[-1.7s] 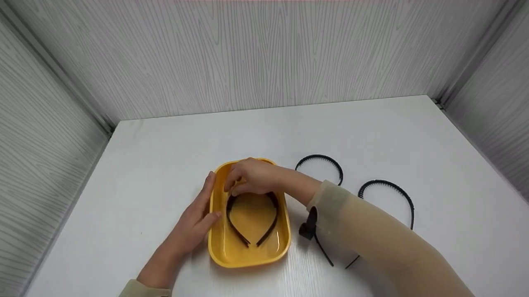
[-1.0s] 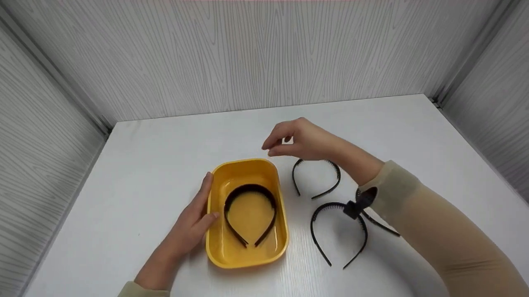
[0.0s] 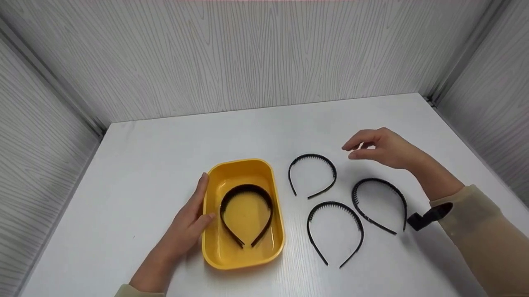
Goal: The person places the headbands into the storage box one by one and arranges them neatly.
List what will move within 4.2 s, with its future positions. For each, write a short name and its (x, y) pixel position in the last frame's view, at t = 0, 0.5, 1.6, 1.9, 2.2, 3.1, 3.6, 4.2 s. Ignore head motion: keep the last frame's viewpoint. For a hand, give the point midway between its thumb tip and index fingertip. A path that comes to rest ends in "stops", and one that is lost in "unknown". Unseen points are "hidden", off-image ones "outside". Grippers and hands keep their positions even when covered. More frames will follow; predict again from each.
right hand: (343, 150) (350, 169) (350, 186) (349, 187) (349, 187) (350, 187) (351, 187) (353, 184)

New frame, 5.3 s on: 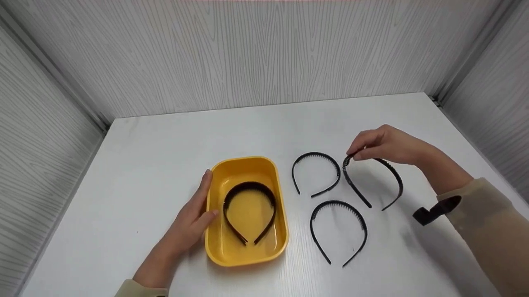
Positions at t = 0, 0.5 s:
black toothed headband: (373, 178) (329, 168)
right hand: (348, 152) (316, 138)

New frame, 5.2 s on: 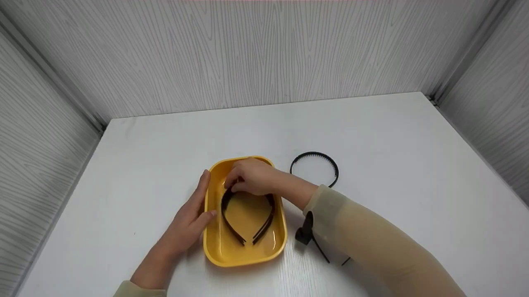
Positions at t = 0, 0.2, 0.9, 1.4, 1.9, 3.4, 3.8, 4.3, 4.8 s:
right hand: (225, 185) (225, 185) (228, 171) (265, 138) (295, 137) (300, 150) stops

